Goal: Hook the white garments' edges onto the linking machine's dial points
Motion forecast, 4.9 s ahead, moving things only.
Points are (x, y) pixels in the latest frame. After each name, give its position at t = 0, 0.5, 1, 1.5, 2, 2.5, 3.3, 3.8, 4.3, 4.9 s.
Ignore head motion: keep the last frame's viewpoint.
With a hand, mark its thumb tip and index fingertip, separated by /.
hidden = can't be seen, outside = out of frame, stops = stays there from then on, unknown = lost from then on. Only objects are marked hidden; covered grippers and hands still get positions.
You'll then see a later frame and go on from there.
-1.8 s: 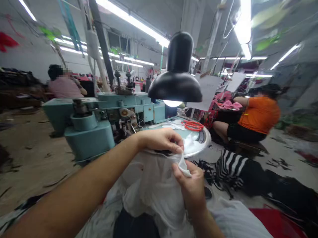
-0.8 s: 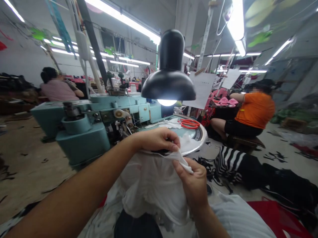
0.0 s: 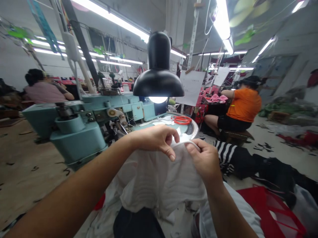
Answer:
white knit garment: (163, 177) (161, 179) (156, 176) (161, 176) (159, 177) (160, 174) (165, 172) (168, 169) (172, 169) (174, 170)
left hand: (177, 158)/(177, 145) (180, 142)/(180, 144) (180, 145)/(181, 147) (182, 146)/(182, 147) (181, 143)/(181, 145) (181, 142)/(181, 145) (180, 140)/(180, 142) (191, 138)/(188, 140) (195, 139)/(191, 140) (197, 139)/(193, 140)
right hand: (189, 143)/(187, 148) (180, 156)/(178, 153) (168, 154)/(171, 164) (182, 154)/(181, 154) (174, 151)/(179, 162) (176, 151)/(176, 157) (193, 142)/(191, 143) (191, 150)/(191, 150) (180, 149)/(180, 154) (182, 148)/(184, 154)

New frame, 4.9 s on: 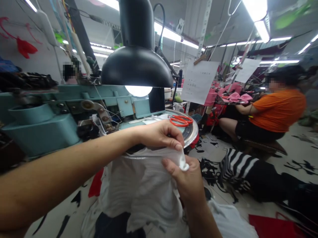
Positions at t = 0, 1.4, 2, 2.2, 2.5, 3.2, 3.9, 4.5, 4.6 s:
white knit garment: (142, 190) (159, 183) (156, 182) (159, 179) (158, 176) (163, 171) (170, 170) (169, 178) (169, 177)
left hand: (185, 152)/(181, 152) (191, 144)/(188, 147) (193, 146)/(190, 147) (194, 146)/(191, 147) (194, 145)/(191, 147) (196, 143)/(190, 145) (196, 141)/(190, 143) (198, 140)/(193, 142) (198, 139)/(194, 141)
right hand: (163, 161)/(166, 168) (185, 156)/(182, 155) (180, 154)/(180, 161) (190, 151)/(186, 151) (175, 155)/(181, 164) (181, 150)/(182, 157) (191, 149)/(193, 155) (178, 153)/(175, 156) (178, 153)/(177, 157)

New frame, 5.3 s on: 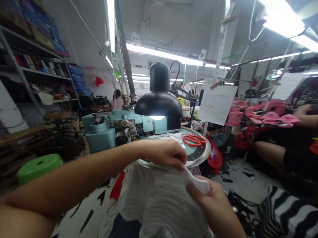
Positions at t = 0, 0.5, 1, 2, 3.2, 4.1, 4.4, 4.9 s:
white knit garment: (161, 201) (146, 197) (147, 192) (151, 195) (165, 191) (169, 187) (169, 185) (174, 180)
left hand: (184, 172)/(181, 170) (184, 165)/(182, 167) (186, 168)/(185, 169) (188, 169)/(186, 170) (203, 163)/(201, 165) (209, 164)/(205, 165) (206, 163)/(205, 164) (197, 166)/(200, 169)
right hand: (185, 185)/(183, 181) (165, 173)/(165, 173) (170, 174)/(168, 182) (173, 174)/(174, 183) (186, 171)/(185, 171) (189, 170)/(193, 179) (191, 169)/(198, 182) (194, 168)/(193, 168)

